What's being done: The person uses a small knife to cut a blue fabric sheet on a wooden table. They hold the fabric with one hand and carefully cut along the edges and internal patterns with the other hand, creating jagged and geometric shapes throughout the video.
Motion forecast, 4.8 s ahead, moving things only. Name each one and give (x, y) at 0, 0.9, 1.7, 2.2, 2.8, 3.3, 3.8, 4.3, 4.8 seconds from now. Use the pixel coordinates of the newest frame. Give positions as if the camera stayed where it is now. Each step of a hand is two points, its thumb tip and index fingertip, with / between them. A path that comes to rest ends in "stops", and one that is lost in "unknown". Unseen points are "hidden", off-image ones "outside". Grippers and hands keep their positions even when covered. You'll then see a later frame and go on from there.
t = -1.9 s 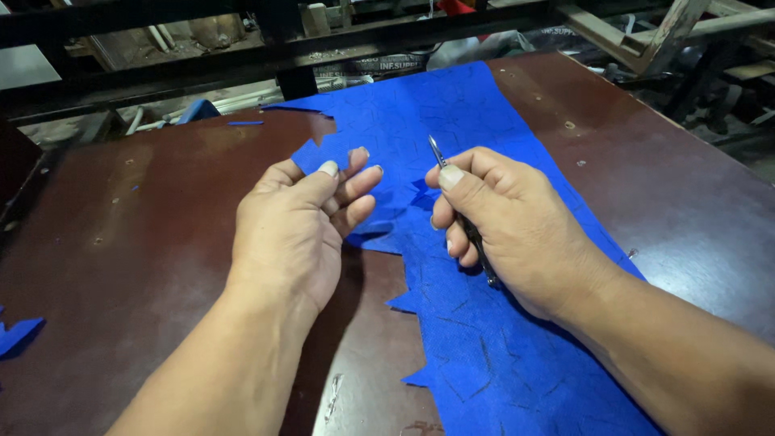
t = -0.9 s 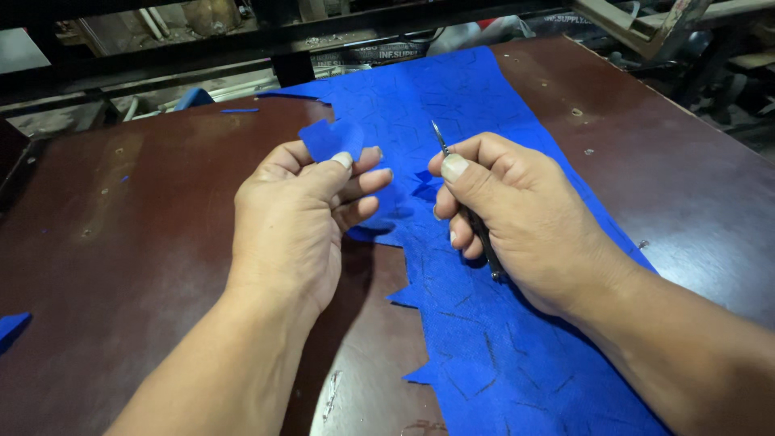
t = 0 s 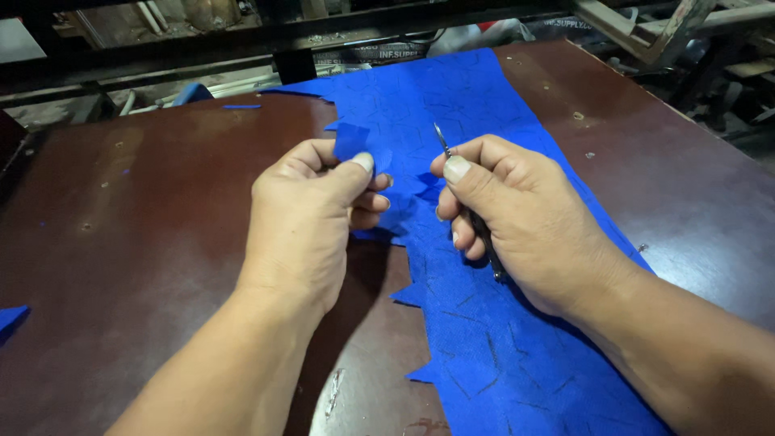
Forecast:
large blue fabric sheet: (458, 252) (458, 252) (481, 246) (447, 225) (444, 215) (475, 211) (492, 194) (513, 177) (475, 223)
black thread snips: (475, 218) (473, 219) (525, 207) (504, 195) (498, 192) (539, 201) (564, 151) (597, 140) (470, 155)
left hand: (367, 156)/(367, 156) (43, 282)/outside (450, 268)/(410, 209) (363, 208)/(340, 157) (318, 208)/(319, 173) (379, 150)/(344, 169) (461, 229)/(457, 225) (467, 205)/(423, 206) (512, 288)/(494, 282)
right hand: (447, 159)/(430, 173) (447, 167)/(430, 178) (504, 155)/(479, 183) (489, 209)/(492, 193) (481, 213)/(494, 191) (512, 224)/(502, 198) (543, 173)/(545, 142) (565, 148)/(578, 134) (463, 118)/(465, 110)

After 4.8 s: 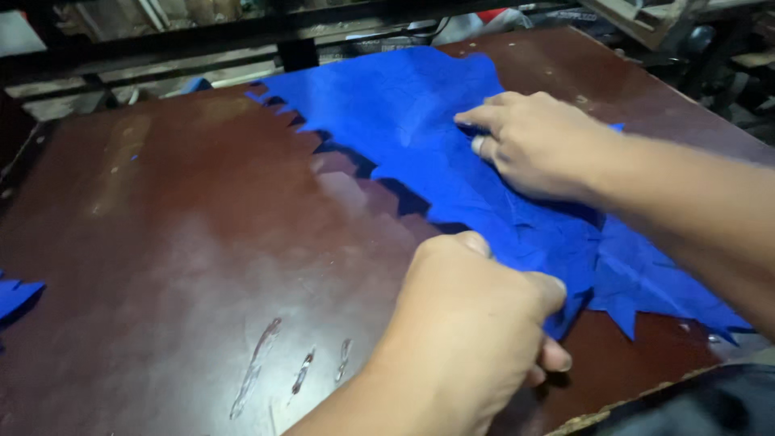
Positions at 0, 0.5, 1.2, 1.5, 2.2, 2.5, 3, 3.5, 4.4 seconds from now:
large blue fabric sheet: (484, 188) (506, 144) (514, 125) (533, 123) (530, 137) (496, 178) (392, 229) (499, 135) (512, 120)
black thread snips: (478, 130) (547, 40) (603, 156) (642, 105) (659, 62) (507, 118) (382, 188) (664, 83) (625, 256)
left hand: (520, 252)/(502, 247) (478, 164)/(456, 168) (467, 128)/(415, 155) (503, 145)/(478, 143) (490, 173)/(486, 167) (558, 254)/(561, 280) (565, 264)/(566, 255) (488, 143)/(472, 145) (503, 141)/(440, 141)
right hand: (472, 92)/(474, 84) (522, 56)/(490, 45) (560, 171)/(586, 141) (625, 115)/(623, 91) (599, 86)/(585, 68) (499, 131)/(480, 109) (374, 204)/(336, 206) (633, 53)/(608, 61) (616, 157)/(544, 199)

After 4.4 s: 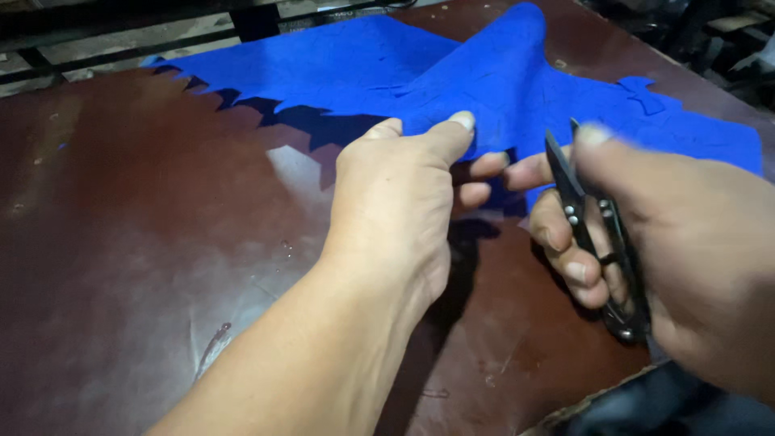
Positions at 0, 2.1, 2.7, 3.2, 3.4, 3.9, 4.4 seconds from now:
large blue fabric sheet: (472, 91) (487, 67) (396, 151) (392, 135) (390, 131) (388, 112) (390, 101)
black thread snips: (599, 236) (584, 126) (526, 140) (535, 138) (532, 112) (552, 54) (540, 111)
left hand: (463, 116)/(399, 120) (309, 98)/(317, 97) (257, 128)/(218, 122) (406, 175)/(405, 205) (449, 162)/(447, 184) (415, 119)/(429, 134) (427, 118)/(415, 139)
right hand: (588, 128)/(514, 178) (532, 157)/(561, 115) (492, 169)/(505, 131) (495, 163)/(519, 128) (499, 132)/(511, 114) (529, 65)/(554, 116) (525, 129)/(524, 110)

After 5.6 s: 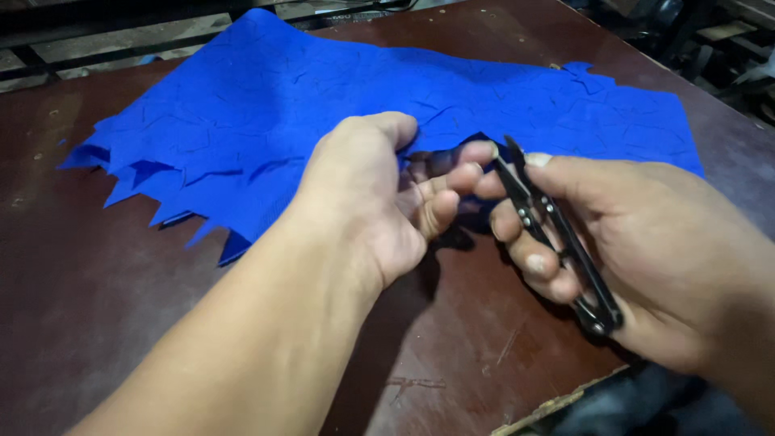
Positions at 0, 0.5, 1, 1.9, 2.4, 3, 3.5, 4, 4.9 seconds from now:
large blue fabric sheet: (381, 103) (344, 107) (362, 108) (380, 113) stops
black thread snips: (557, 236) (451, 89) (548, 244) (535, 226) (533, 225) (532, 225) (535, 228) (536, 228) (527, 232)
left hand: (409, 132)/(430, 138) (402, 117)/(439, 110) (402, 105)/(434, 130) (474, 141)/(467, 162) (473, 128)/(443, 160) (473, 127)/(449, 163) (464, 124)/(455, 161) (475, 135)/(433, 175) (464, 157)/(434, 183)
right hand: (528, 161)/(469, 174) (420, 118)/(427, 100) (514, 138)/(475, 173) (510, 148)/(487, 183) (510, 149)/(495, 187) (510, 149)/(499, 189) (515, 155)/(504, 209) (516, 152)/(512, 183) (505, 155)/(504, 182)

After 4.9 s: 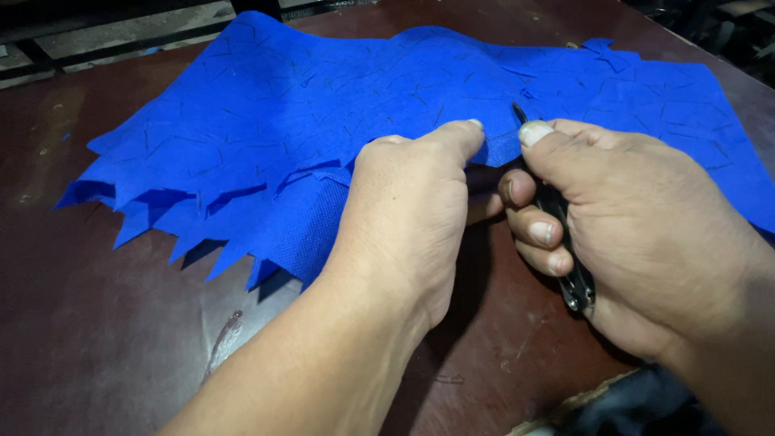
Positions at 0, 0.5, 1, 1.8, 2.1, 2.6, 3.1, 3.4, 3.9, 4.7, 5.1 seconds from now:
large blue fabric sheet: (387, 99) (391, 100) (389, 104) (388, 99) (391, 96) (384, 94) (367, 101) (368, 100) (376, 99) stops
black thread snips: (553, 211) (557, 204) (553, 204) (553, 207) (573, 229) (586, 121) (589, 134) (582, 138) (593, 123) (588, 138) (581, 126)
left hand: (481, 136)/(452, 168) (489, 162)/(440, 175) (490, 166)/(442, 187) (490, 159)/(446, 180) (485, 144)/(465, 157) (475, 149)/(439, 158) (424, 109)/(442, 107) (419, 111)/(448, 112) (456, 122)/(456, 132) (445, 122)/(448, 123) (453, 126)/(473, 126)
right hand: (524, 131)/(525, 160) (528, 122)/(528, 157) (524, 123)/(521, 163) (518, 132)/(523, 165) (537, 143)/(496, 189) (525, 69)/(503, 131) (520, 92)/(509, 157) (513, 107)/(504, 171) (523, 93)/(512, 160) (519, 108)/(514, 180) (505, 96)/(501, 164)

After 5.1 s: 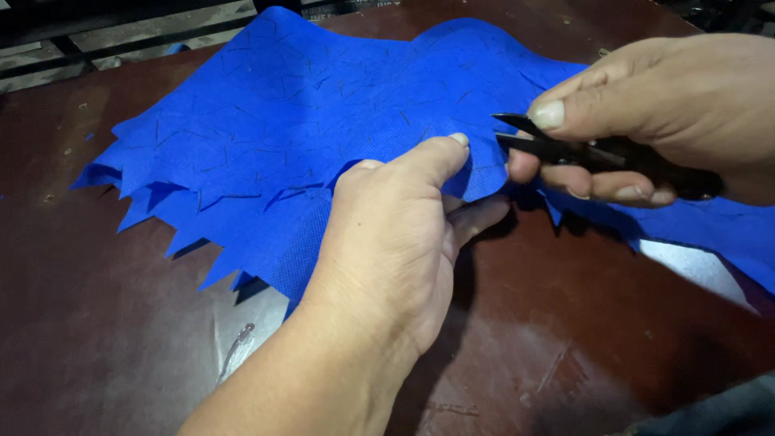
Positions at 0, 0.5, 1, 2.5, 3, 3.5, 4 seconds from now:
black thread snips: (605, 155) (601, 149) (597, 151) (595, 139) (597, 179) (558, 226) (560, 227)
left hand: (470, 143)/(491, 146) (474, 152)/(503, 141) (474, 152)/(503, 143) (466, 145)/(500, 136) (459, 140)/(486, 144) (463, 142)/(426, 177) (471, 141)/(433, 178)
right hand: (529, 115)/(518, 184) (517, 108)/(511, 175) (512, 116)/(524, 177) (513, 102)/(529, 165) (533, 127)/(514, 196) (516, 146)/(516, 180) (520, 149)/(522, 183)

